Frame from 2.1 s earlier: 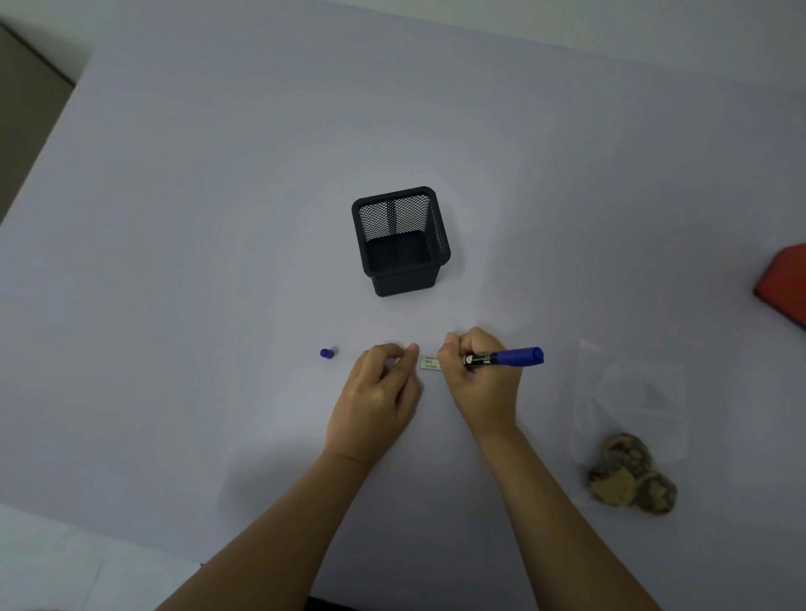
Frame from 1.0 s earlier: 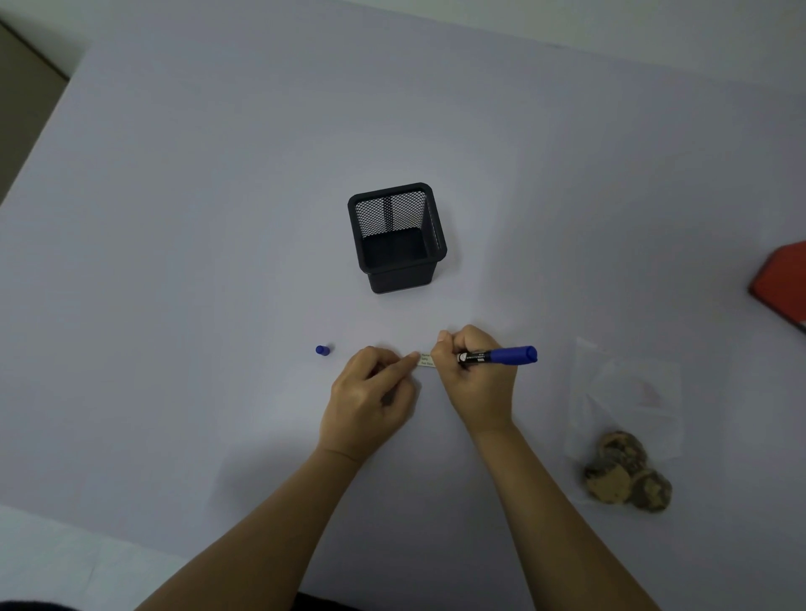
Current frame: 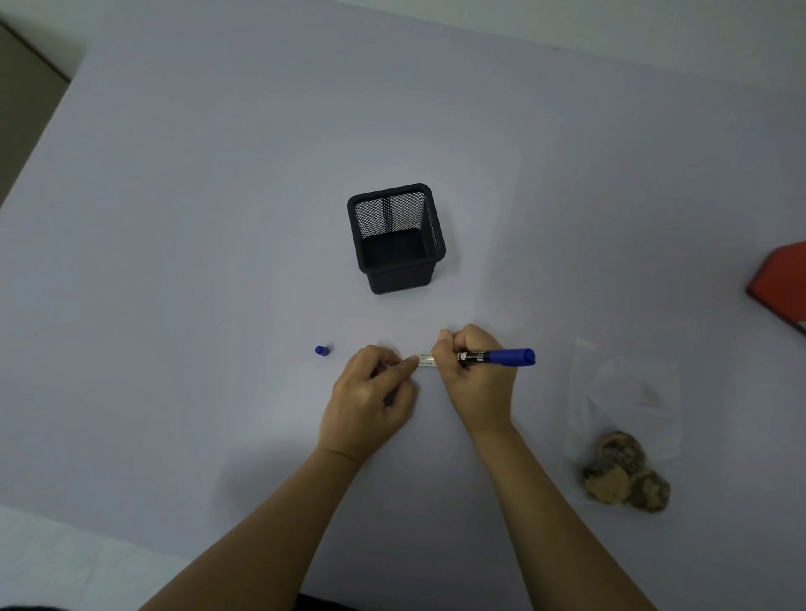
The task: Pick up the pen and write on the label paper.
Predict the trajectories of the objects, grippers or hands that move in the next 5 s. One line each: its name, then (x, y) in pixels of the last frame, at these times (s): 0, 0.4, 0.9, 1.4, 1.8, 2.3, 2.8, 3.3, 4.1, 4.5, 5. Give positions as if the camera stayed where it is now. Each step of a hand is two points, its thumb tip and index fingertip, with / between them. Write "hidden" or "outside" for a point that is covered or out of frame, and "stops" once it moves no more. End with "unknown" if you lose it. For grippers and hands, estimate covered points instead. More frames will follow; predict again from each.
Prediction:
blue marker pen: (486, 358) (485, 359) (484, 358) (484, 358) (485, 361) (486, 359) (485, 361) (485, 359) (486, 360) (517, 358) (577, 374)
right hand: (444, 333)/(453, 361) (443, 334)/(452, 362) (442, 336)/(452, 364) (443, 335)/(453, 363) (443, 336)/(452, 363) (445, 336)/(452, 362) (444, 337)/(453, 363) (446, 335)/(457, 364) (447, 333)/(456, 364) (478, 321)/(479, 354) (571, 326)/(536, 348)

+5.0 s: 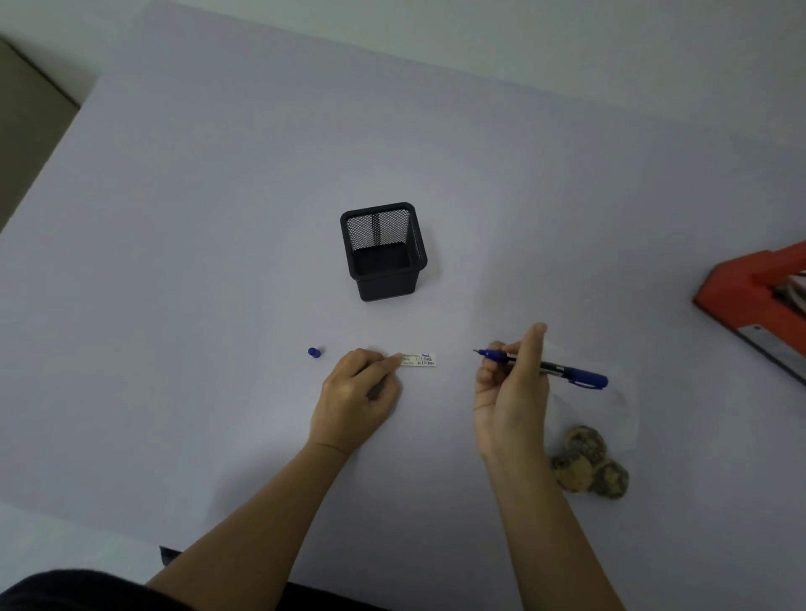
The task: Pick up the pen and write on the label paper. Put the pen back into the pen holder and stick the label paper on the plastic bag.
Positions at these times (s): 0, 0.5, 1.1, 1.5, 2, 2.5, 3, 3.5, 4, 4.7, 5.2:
blue marker pen: (542, 368) (617, 387) (620, 364) (611, 351) (578, 350) (563, 284) (417, 206) (386, 239) (394, 237) stops
small blue pen cap: (314, 353) (337, 352) (386, 350) (447, 348) (459, 353) (443, 314) (374, 244) hidden hidden hidden hidden
small white label sticker: (417, 360) (417, 360) (417, 360) (417, 360) (417, 360) (417, 360) (417, 360) (417, 360) (417, 360) (440, 338) (484, 392)
left hand: (387, 369)/(394, 354) (351, 357)/(351, 312) (330, 350)/(344, 337) (422, 347)/(441, 337) (433, 345)/(446, 342) (405, 303)/(423, 301) (329, 223)/(322, 206) (346, 236)/(332, 205) (395, 364)/(393, 345) (415, 330)/(421, 326) (442, 365)/(471, 384)
right hand: (536, 326)/(506, 345) (581, 349)/(569, 354) (593, 320)/(581, 342) (589, 312)/(581, 333) (537, 322)/(538, 342) (499, 265)/(513, 266) (446, 164)/(440, 162) (387, 214)/(399, 169) (427, 364)/(431, 338) (459, 336)/(461, 327) (491, 386)/(500, 363)

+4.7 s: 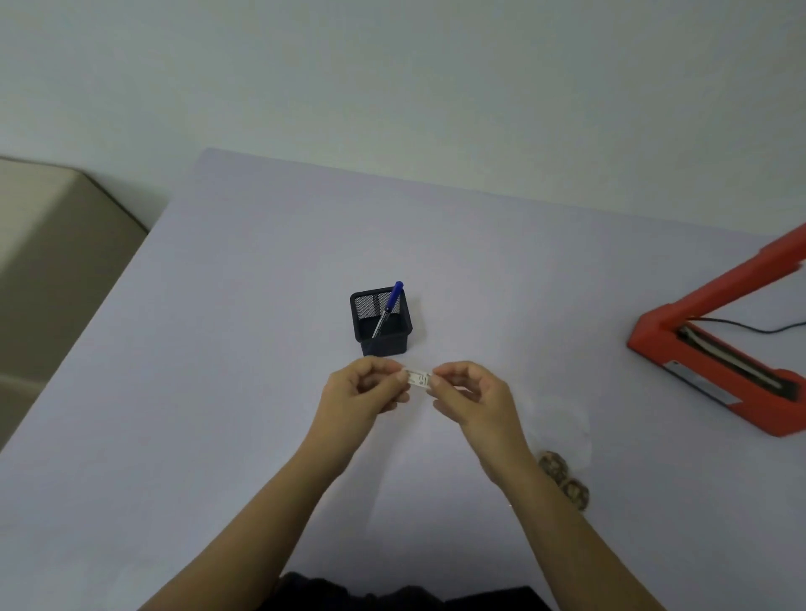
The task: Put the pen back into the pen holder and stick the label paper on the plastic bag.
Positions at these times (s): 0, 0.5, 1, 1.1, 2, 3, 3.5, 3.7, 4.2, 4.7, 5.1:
small white label sticker: (419, 379) (433, 398) (450, 415) (451, 417) (462, 424) (459, 424) (451, 427) (447, 428) (438, 424) (419, 401) (406, 379)
white label backing strip: hidden hidden hidden hidden hidden (470, 414) (458, 414) (457, 415) (439, 405) (425, 396) (416, 391)
left hand: (403, 375)/(407, 372) (413, 388)/(427, 396) (428, 426)/(429, 394) (429, 427)/(426, 391) (435, 417)/(441, 408) (427, 420)/(429, 412) (416, 423)/(423, 415) (417, 423)/(430, 427) (405, 405)/(417, 411) (387, 383)/(398, 393) (378, 368)/(390, 377)
right hand: (433, 377)/(434, 371) (438, 397)/(440, 382) (457, 416)/(465, 415) (458, 417)/(467, 416) (467, 425)/(478, 424) (462, 420)/(468, 408) (458, 421)/(459, 407) (454, 423)/(456, 412) (431, 441)/(440, 414) (417, 416)/(422, 387) (409, 400)/(412, 375)

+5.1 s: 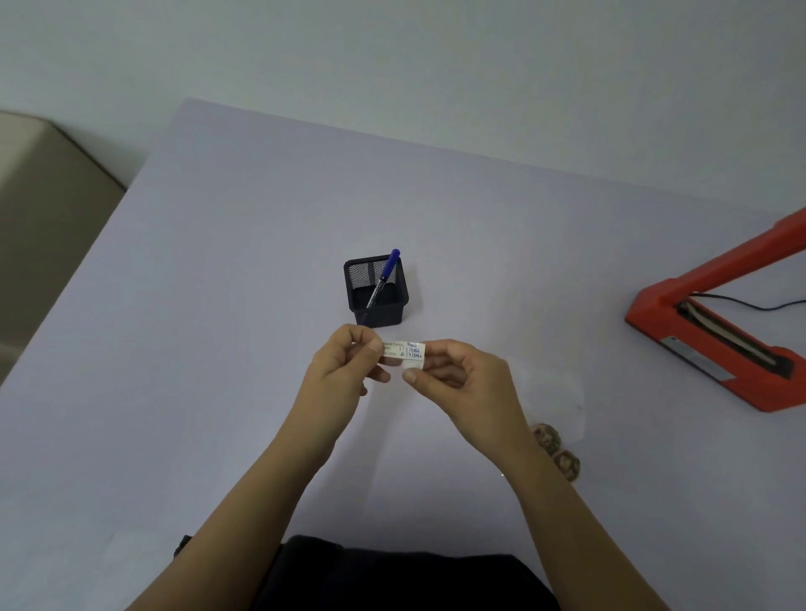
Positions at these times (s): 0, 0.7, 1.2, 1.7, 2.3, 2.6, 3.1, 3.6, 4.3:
small white label sticker: (403, 350) (345, 360) (410, 368) (553, 397) stops
white label backing strip: (413, 363) (393, 378) stops
clear plastic bag of dried mushrooms: (549, 428) (549, 428) (549, 428) (538, 429) (525, 430) stops
left hand: (374, 338)/(387, 348) (321, 361)/(328, 364) (387, 368)/(395, 369) (532, 392)/(537, 395) (534, 387)/(537, 390) (538, 387)/(540, 390) (536, 386)/(536, 391) (538, 389)/(537, 390) (540, 391)/(522, 377)
right hand: (406, 371)/(410, 346) (404, 370)/(404, 372) (503, 371)/(501, 362) (592, 406)/(598, 404) (573, 394)/(581, 399) (573, 394)/(580, 400) (574, 389)/(582, 401) (564, 395)/(582, 399) (564, 395)/(580, 400)

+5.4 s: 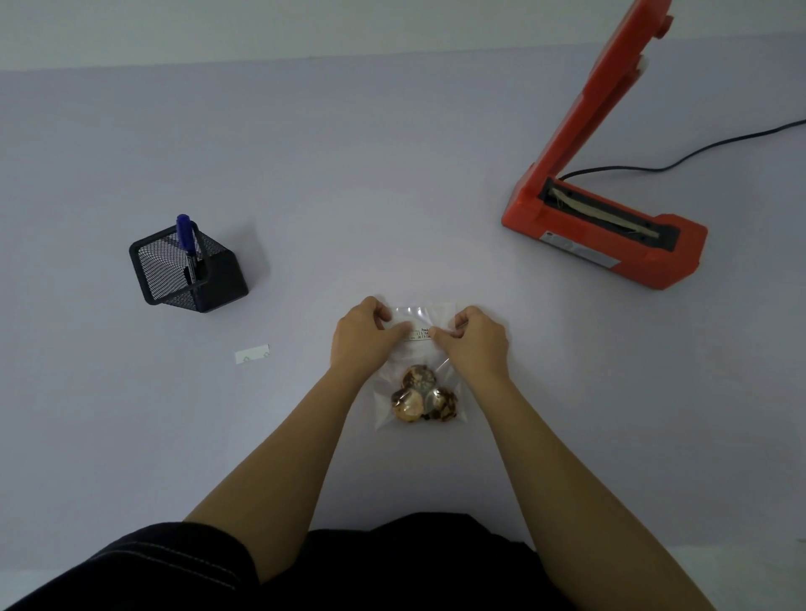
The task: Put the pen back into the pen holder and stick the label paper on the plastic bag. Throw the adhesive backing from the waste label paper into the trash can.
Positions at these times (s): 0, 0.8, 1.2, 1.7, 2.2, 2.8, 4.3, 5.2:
blue marker pen: (190, 249) (190, 249) (190, 249) (190, 249) (190, 249) (190, 249) (306, 13) (288, 35)
small white label sticker: (421, 334) (420, 334) (416, 331) (418, 330) (395, 134) (380, 77) stops
clear plastic bag of dried mushrooms: (421, 367) (421, 366) (422, 363) (420, 363) (398, 175) (385, 119) (386, 111) (386, 111)
black mesh pen holder: (189, 267) (189, 267) (189, 267) (189, 267) (189, 267) (189, 267) (309, 47) (306, 46)
left hand: (403, 325)/(390, 319) (409, 329)/(387, 319) (404, 324)/(386, 319) (386, 375)/(369, 366) (355, 191)/(347, 173) (343, 127)/(333, 111) (329, 37)/outside (235, 374)/(224, 350)
right hand: (433, 328)/(453, 328) (427, 321)/(452, 325) (423, 321)/(453, 322) (435, 393)/(459, 354) (410, 200)/(430, 164) (396, 128)/(415, 106) (350, 233)/(367, 198) (293, 386)/(320, 347)

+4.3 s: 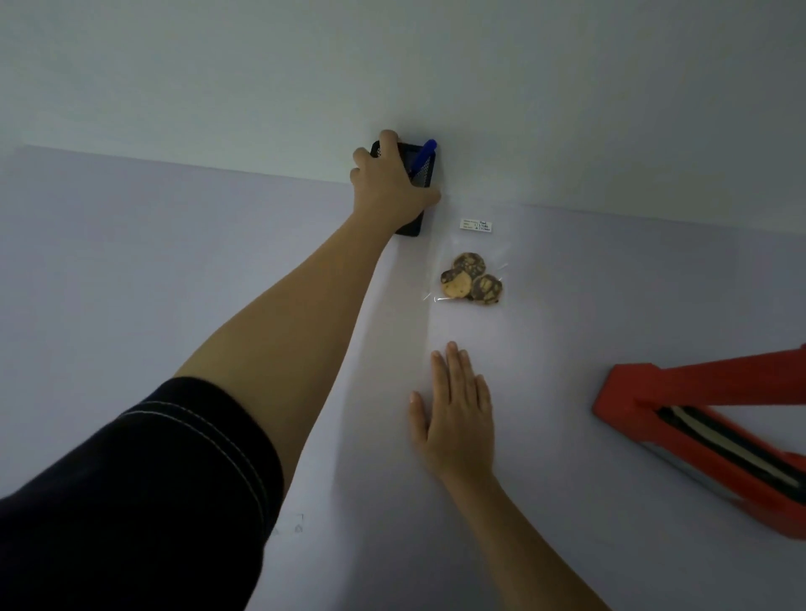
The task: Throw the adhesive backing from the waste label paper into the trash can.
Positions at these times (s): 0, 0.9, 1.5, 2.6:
blue marker pen: (417, 165) (397, 188) (397, 188) hidden
white label backing strip: (288, 523) (288, 523) (286, 517) outside
left hand: (439, 194)/(395, 145) (257, 555)/(250, 515) (258, 535)/(259, 528) outside
right hand: (419, 392)/(443, 352) (324, 589)/(362, 528) (316, 596)/(360, 525) outside

